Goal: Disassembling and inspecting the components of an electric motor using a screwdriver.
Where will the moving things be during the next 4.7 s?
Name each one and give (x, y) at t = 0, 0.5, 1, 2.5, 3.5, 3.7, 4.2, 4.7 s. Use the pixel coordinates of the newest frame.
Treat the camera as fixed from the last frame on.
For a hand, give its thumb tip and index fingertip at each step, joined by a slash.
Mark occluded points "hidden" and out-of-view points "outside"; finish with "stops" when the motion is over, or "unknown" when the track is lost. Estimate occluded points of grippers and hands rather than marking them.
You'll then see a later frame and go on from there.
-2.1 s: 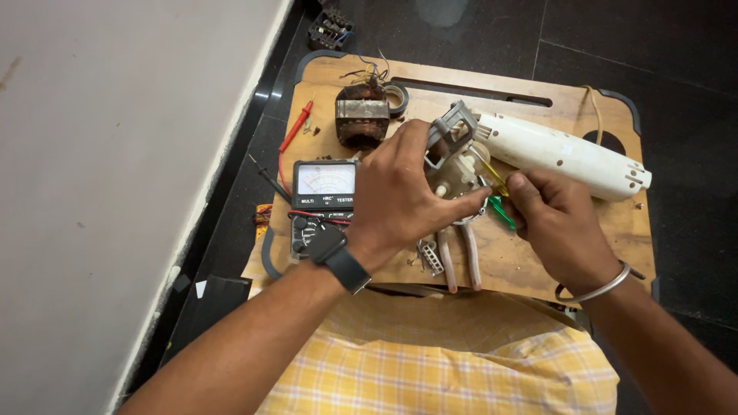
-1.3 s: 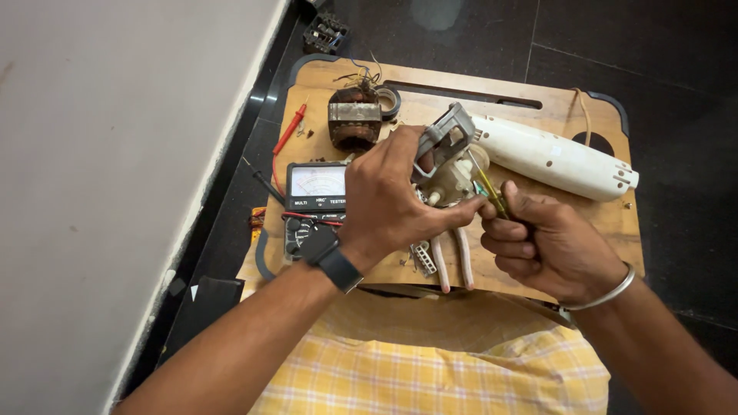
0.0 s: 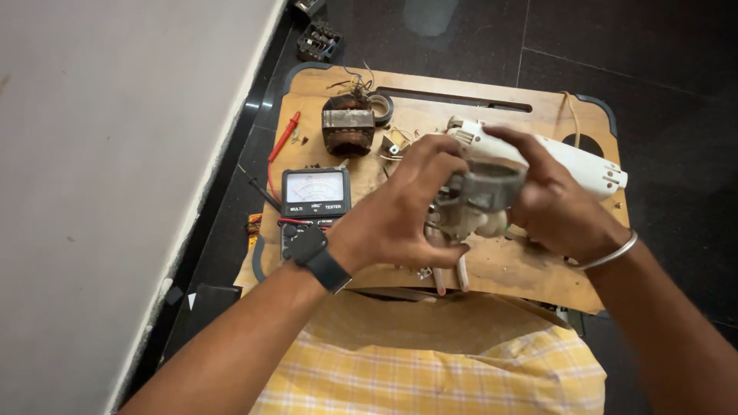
grey motor housing with cream gearbox: (479, 198) (470, 170) (475, 167) (465, 157) (436, 130) (434, 124) (404, 106) (395, 109)
rotor with long steel shaft: hidden hidden hidden hidden (550, 234) (550, 234) (553, 231) (538, 187)
left hand: (462, 253)/(467, 174) (456, 232)/(434, 100) (462, 234)/(459, 116) (445, 188)/(457, 130) (420, 138)/(406, 89) (412, 131)/(402, 87) (365, 111)/(406, 89) (352, 107)/(395, 91)
right hand: (521, 183)/(493, 138) (474, 221)/(497, 183) (474, 220)/(498, 182) (514, 158)/(501, 157) (512, 179)/(520, 137) (540, 205)/(549, 198) (546, 237)/(551, 223) (524, 217)/(528, 189)

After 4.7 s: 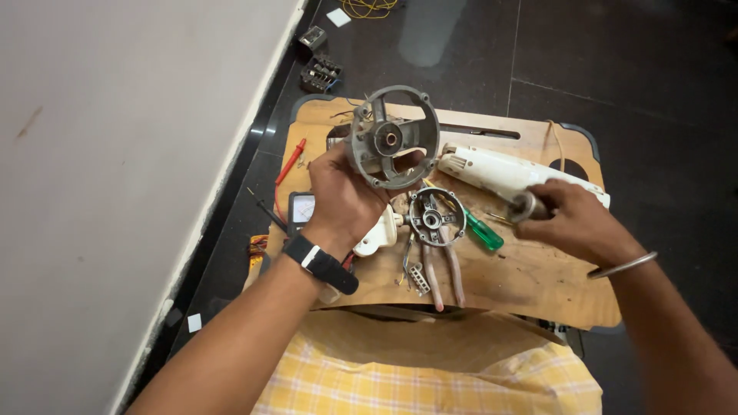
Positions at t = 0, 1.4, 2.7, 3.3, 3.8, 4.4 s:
grey motor housing with cream gearbox: (392, 138) (444, 183) (464, 197) (392, 131) (408, 137) (460, 190)
rotor with long steel shaft: (528, 207) (495, 198) (487, 219) (436, 142) (461, 151) (503, 185)
left hand: (353, 137)/(392, 122) (422, 167)/(423, 155) (441, 184)/(448, 149) (357, 124)/(375, 128) (379, 135)/(388, 99) (457, 223)/(427, 160)
right hand: (516, 236)/(520, 210) (473, 207)/(492, 168) (498, 206)/(478, 223) (554, 170)/(563, 160) (595, 163)/(566, 197) (542, 170)/(538, 157)

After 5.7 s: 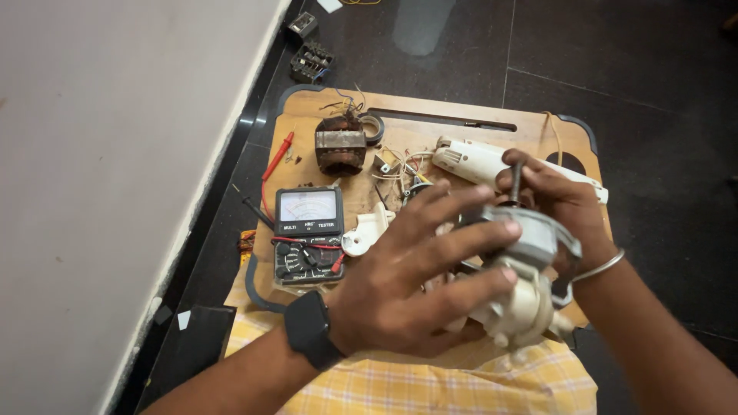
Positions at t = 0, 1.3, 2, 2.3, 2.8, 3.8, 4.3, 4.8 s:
grey motor housing with cream gearbox: (525, 271) (494, 299) (386, 163) (384, 165) (413, 177) (448, 213) (453, 215) (445, 212)
rotor with long steel shaft: (514, 213) hidden (441, 169) (437, 167) (482, 172) (528, 197) (525, 203) (514, 198)
left hand: (500, 327)/(502, 281) (514, 360)/(466, 268) (333, 144)/(366, 144) (346, 146)/(384, 151) (365, 177)/(367, 142) (445, 263)/(410, 189) (444, 266)/(419, 190) (439, 264)/(410, 189)
right hand: (533, 171)/(510, 157) (499, 232)/(480, 237) (565, 156)/(546, 216) (572, 162)/(550, 221) (558, 178)/(557, 181) (631, 174)/(628, 182) (647, 172)/(618, 205) (633, 159)/(606, 181)

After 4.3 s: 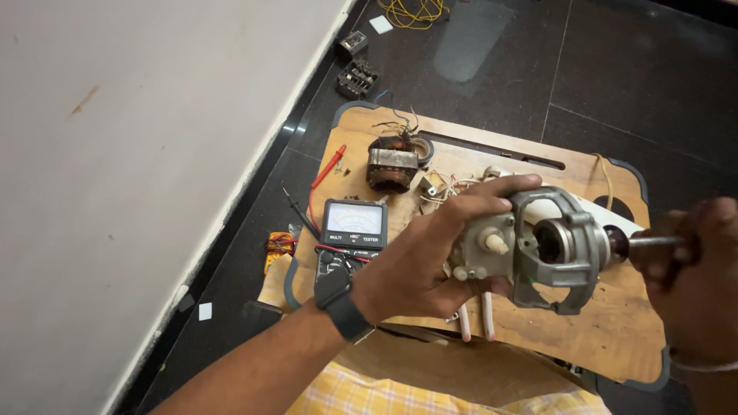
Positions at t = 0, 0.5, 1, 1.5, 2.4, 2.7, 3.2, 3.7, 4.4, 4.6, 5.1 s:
grey motor housing with cream gearbox: (533, 249) (527, 246) (508, 226) (498, 203) (476, 181) (477, 184) (479, 185) (477, 191) (466, 169) (430, 137) (408, 123)
rotor with long steel shaft: (582, 243) (576, 237) (575, 229) (548, 211) (528, 190) (532, 198) (535, 197) (542, 209) (578, 235) (576, 262) (531, 303)
left hand: (513, 300)/(502, 220) (509, 297)/(498, 218) (498, 268)/(486, 198) (487, 224)/(476, 167) (464, 191)/(453, 156) (459, 190)/(455, 161) (468, 192)/(457, 164) (470, 201)/(456, 159) (459, 171)/(452, 152) (411, 128)/(416, 125) (374, 114)/(401, 114)
right hand: (727, 230)/(689, 260) (719, 215)/(684, 234) outside/(680, 214) (703, 213)/(669, 244) (713, 210)/(646, 220) (698, 223)/(658, 243) (679, 199)/(651, 211) (550, 250)/(618, 186) (550, 251)/(572, 210) (566, 287)/(565, 249) (536, 314)/(527, 291)

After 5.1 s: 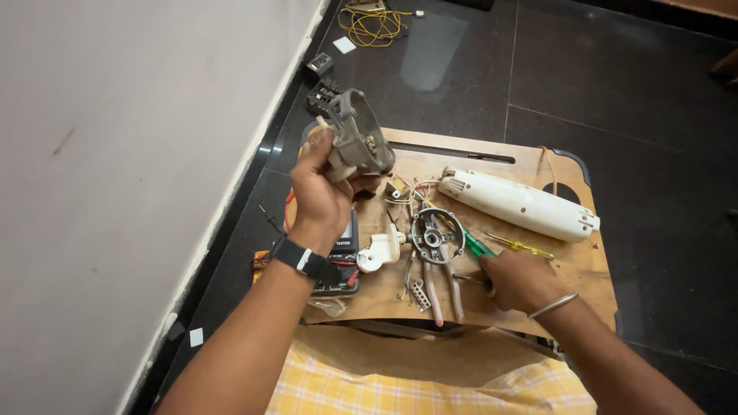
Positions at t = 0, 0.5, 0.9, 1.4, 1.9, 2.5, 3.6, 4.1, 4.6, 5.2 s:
grey motor housing with cream gearbox: (355, 136) (322, 129) (322, 134) (333, 147) (358, 164) (356, 151) (375, 159) (376, 159) (377, 160) (386, 164)
copper-wound stator: (348, 167) (348, 167) (348, 167) hidden hidden (489, 168) (534, 256) stops
left hand: (323, 131)/(349, 129) (291, 132)/(316, 128) (290, 139)/(309, 131) (296, 154)/(318, 128) (336, 162)/(346, 129) (317, 150)/(323, 123) (340, 152)/(354, 131) (341, 153)/(353, 132) (342, 154)/(355, 134) (360, 155)/(368, 135)
right hand: (502, 295)/(492, 275) (497, 289)/(501, 272) (459, 212)/(458, 201) (367, 205)/(362, 151) (360, 186)/(362, 174) (501, 192)/(498, 132) (554, 263)/(508, 237) (551, 271)/(508, 243) (550, 278)/(506, 230) (512, 246)/(519, 205)

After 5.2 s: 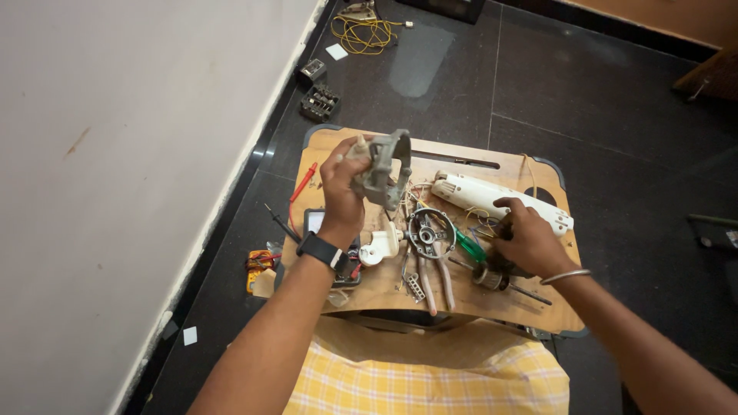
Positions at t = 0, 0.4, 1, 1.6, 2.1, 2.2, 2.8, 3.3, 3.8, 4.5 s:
grey motor housing with cream gearbox: (383, 167) (399, 170) (394, 167) (390, 165) (389, 165) (390, 164) (403, 167) (411, 169) stops
round spoked motor end cover with white bracket: (430, 233) (430, 233) (435, 230) (470, 211) (492, 199) (492, 199) (483, 204) (465, 215) (448, 219) (448, 218)
left hand: (359, 158)/(366, 140) (390, 159)/(378, 142) (384, 155)/(377, 140) (379, 151)/(374, 139) (378, 151)/(375, 139) (378, 151)/(375, 140) (389, 158)/(384, 138) (410, 165)/(391, 137) (415, 169)/(392, 139) (416, 174)/(392, 140)
right hand: (493, 245)/(500, 208) (485, 233)/(489, 212) (440, 262)/(443, 256) (477, 227)/(483, 232) (499, 225)/(504, 228) (501, 226)/(505, 227) (504, 232)/(499, 230) (475, 248)/(473, 246) (469, 249)/(467, 246) (467, 246)/(463, 244)

